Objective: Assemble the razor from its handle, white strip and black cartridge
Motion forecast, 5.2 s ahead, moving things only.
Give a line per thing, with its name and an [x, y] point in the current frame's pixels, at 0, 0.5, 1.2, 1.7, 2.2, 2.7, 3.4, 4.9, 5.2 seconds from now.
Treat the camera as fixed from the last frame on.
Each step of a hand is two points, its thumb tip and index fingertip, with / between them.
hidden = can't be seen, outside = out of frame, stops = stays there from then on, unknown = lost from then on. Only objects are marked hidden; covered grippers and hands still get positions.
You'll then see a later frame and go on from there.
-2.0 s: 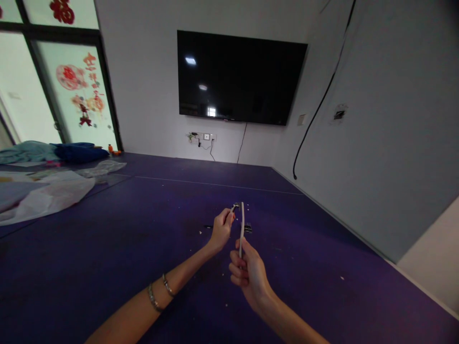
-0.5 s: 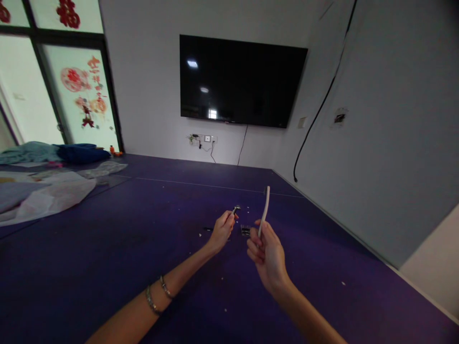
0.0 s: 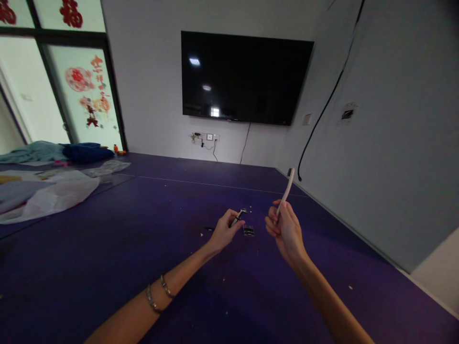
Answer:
black and silver razor handle: [236, 219] [229, 217] [232, 219] [237, 223] [237, 225] [239, 227] [238, 236] hidden hidden
white toothbrush-like strip: [285, 196] [277, 198] [262, 220] [260, 222] [256, 222] [261, 222] [250, 219] [249, 217] [250, 221]
left hand: [244, 221]/[239, 221] [235, 214]/[238, 216] [237, 217]/[239, 221] [240, 222]/[241, 229] [241, 223]/[242, 232] [241, 224]/[241, 235] [239, 222]/[242, 232] [235, 219]/[238, 219] [237, 221]/[240, 222]
right hand: [281, 202]/[276, 206] [280, 203]/[276, 212] [266, 219]/[273, 233] [264, 221]/[271, 237] [264, 220]/[271, 235] [265, 220]/[273, 235] [258, 218]/[264, 231] [261, 222]/[252, 217] [261, 224]/[253, 219]

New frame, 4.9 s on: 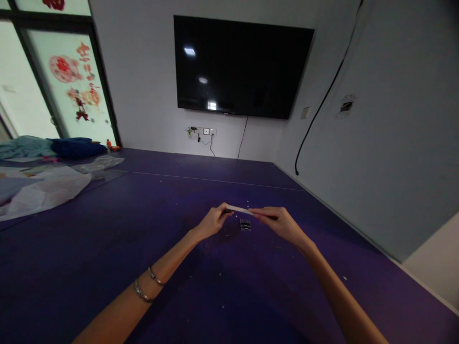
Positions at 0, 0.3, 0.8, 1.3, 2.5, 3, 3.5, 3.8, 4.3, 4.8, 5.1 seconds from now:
black and silver razor handle: hidden hidden [230, 216] [231, 215] [227, 220] [227, 225] [227, 225] [226, 221] [228, 221] [221, 220] [222, 221]
white toothbrush-like strip: [246, 211] [247, 215] [248, 213] [250, 212] [236, 217] [234, 224] [234, 224] [232, 227] [237, 221] [250, 200] [243, 193]
left hand: [231, 214]/[234, 213] [233, 216]/[237, 217] [234, 218]/[238, 219] [234, 218]/[237, 218] [233, 214]/[233, 216] [233, 215]/[234, 217] [234, 214]/[232, 216] [233, 211]/[232, 213] [234, 213]/[233, 215] [231, 210]/[227, 214] [231, 213]/[225, 216]
right hand: [258, 216]/[249, 211] [258, 218]/[249, 214] [259, 218]/[251, 214] [261, 218]/[253, 214] [237, 221]/[235, 230] [235, 228]/[232, 238] [235, 227]/[232, 237] [234, 229]/[231, 240] [238, 227]/[234, 237] [249, 208]/[244, 209] [247, 197]/[242, 198]

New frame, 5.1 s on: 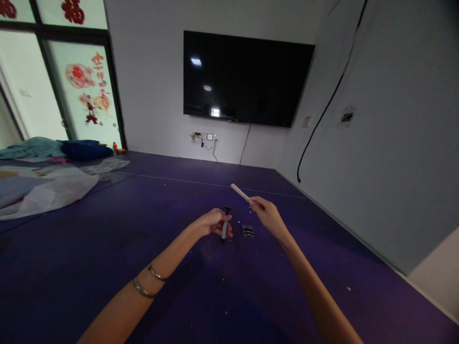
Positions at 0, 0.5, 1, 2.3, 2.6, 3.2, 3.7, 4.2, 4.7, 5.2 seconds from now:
black and silver razor handle: [225, 226] [226, 231] [228, 235] [229, 234] [230, 234] [230, 238] [230, 224] stops
white toothbrush-like strip: [247, 198] [243, 212] [244, 214] [251, 214] [252, 214] [248, 217] [256, 205] [257, 211] [240, 242] [238, 246]
left hand: [235, 218]/[229, 221] [233, 224]/[230, 226] [236, 228]/[233, 230] [239, 226]/[234, 227] [239, 228]/[234, 228] [239, 231]/[235, 232] [240, 219]/[237, 219] stops
right hand: [251, 202]/[246, 203] [247, 214]/[243, 213] [248, 216]/[245, 216] [253, 217]/[250, 217] [254, 216]/[250, 217] [251, 218]/[248, 218] [257, 213]/[254, 208] [256, 212]/[255, 219] [240, 239]/[242, 241] [237, 240]/[241, 244]

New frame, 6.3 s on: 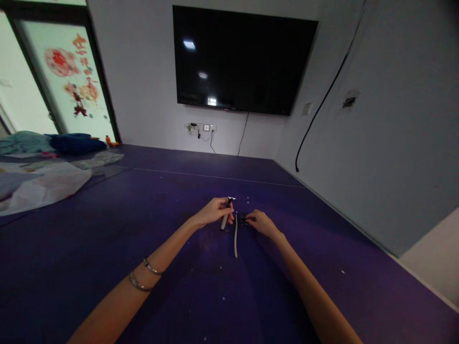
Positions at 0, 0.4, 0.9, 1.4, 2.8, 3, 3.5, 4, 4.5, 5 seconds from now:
black razor cartridge: [245, 220] [245, 219] [244, 219] [245, 209] [234, 203] [235, 203] [234, 203] [234, 204] [233, 200] [225, 190]
left hand: [235, 210]/[233, 211] [236, 212]/[234, 213] [237, 213]/[234, 214] [237, 212]/[234, 214] [242, 218]/[232, 219] [241, 218]/[232, 219] [242, 219]/[235, 223] [243, 219]/[236, 225] [240, 214]/[230, 215] [229, 197]/[228, 201]
right hand: [248, 220]/[245, 219] [248, 220]/[245, 220] [248, 218]/[245, 219] [252, 212]/[246, 209] [241, 205]/[235, 203] [242, 205]/[235, 203] [242, 205]/[235, 204] [243, 206]/[236, 205] [240, 204]/[234, 201] [239, 207]/[236, 209]

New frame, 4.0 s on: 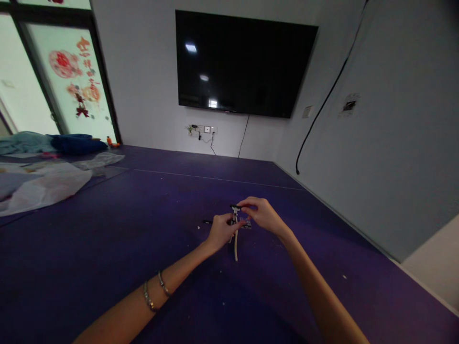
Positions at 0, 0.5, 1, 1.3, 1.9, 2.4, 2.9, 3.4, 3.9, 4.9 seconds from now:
black and silver razor handle: [233, 224] [230, 218] [222, 210] [223, 211] [228, 220] [226, 228] [228, 234] stops
black razor cartridge: [235, 206] [234, 203] [225, 192] [225, 190] [229, 206] [229, 218] stops
black razor cartridge: [207, 222] [207, 222] [207, 222] [207, 222] [207, 222] [207, 222] [207, 222] [207, 221] [212, 215] [242, 208]
left hand: [244, 222]/[236, 228] [241, 217]/[231, 217] [230, 200]/[228, 204] [229, 198]/[229, 203] [219, 196]/[217, 204] [209, 191]/[210, 199] [205, 216]/[208, 215] [203, 222]/[205, 221] [208, 218]/[209, 216] [236, 217]/[238, 207]
right hand: [244, 209]/[236, 207] [241, 207]/[235, 204] [240, 210]/[237, 212] [226, 219]/[226, 226] [228, 223]/[232, 234] [227, 232]/[230, 234] [233, 224]/[236, 229] [254, 207]/[257, 216] [251, 207]/[249, 209] [248, 209]/[246, 210]

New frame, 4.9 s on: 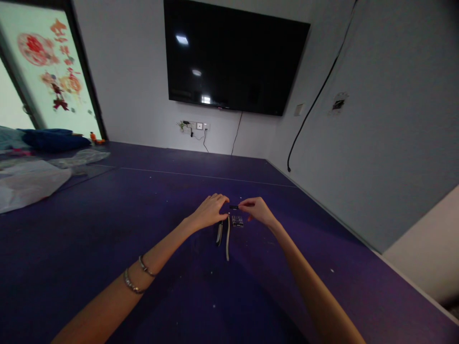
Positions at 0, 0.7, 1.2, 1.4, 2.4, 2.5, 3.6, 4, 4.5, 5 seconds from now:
black and silver razor handle: [219, 232] [219, 232] [219, 232] [219, 232] [219, 232] [218, 235] [227, 228] [282, 232] [298, 240] [298, 240]
black razor cartridge: [220, 217] [220, 217] [220, 217] [220, 217] [220, 217] [220, 218] [227, 207] [273, 213] [285, 222] [285, 222]
black razor cartridge: [234, 206] [239, 221] stops
left hand: [228, 216]/[230, 206] [236, 227]/[237, 218] [236, 227]/[236, 222] [236, 227]/[236, 222] [221, 238]/[215, 239] [222, 238]/[216, 238] [231, 236]/[224, 237] [228, 242]/[221, 244] [232, 240]/[226, 242] [228, 239]/[224, 242]
right hand: [240, 208]/[238, 208] [242, 219]/[239, 219] [243, 221]/[239, 222] [243, 221]/[238, 221] [239, 223]/[234, 224] [238, 226]/[234, 227] [228, 220]/[229, 216] [278, 225]/[276, 225] [294, 234]/[292, 234] [294, 234]/[294, 234]

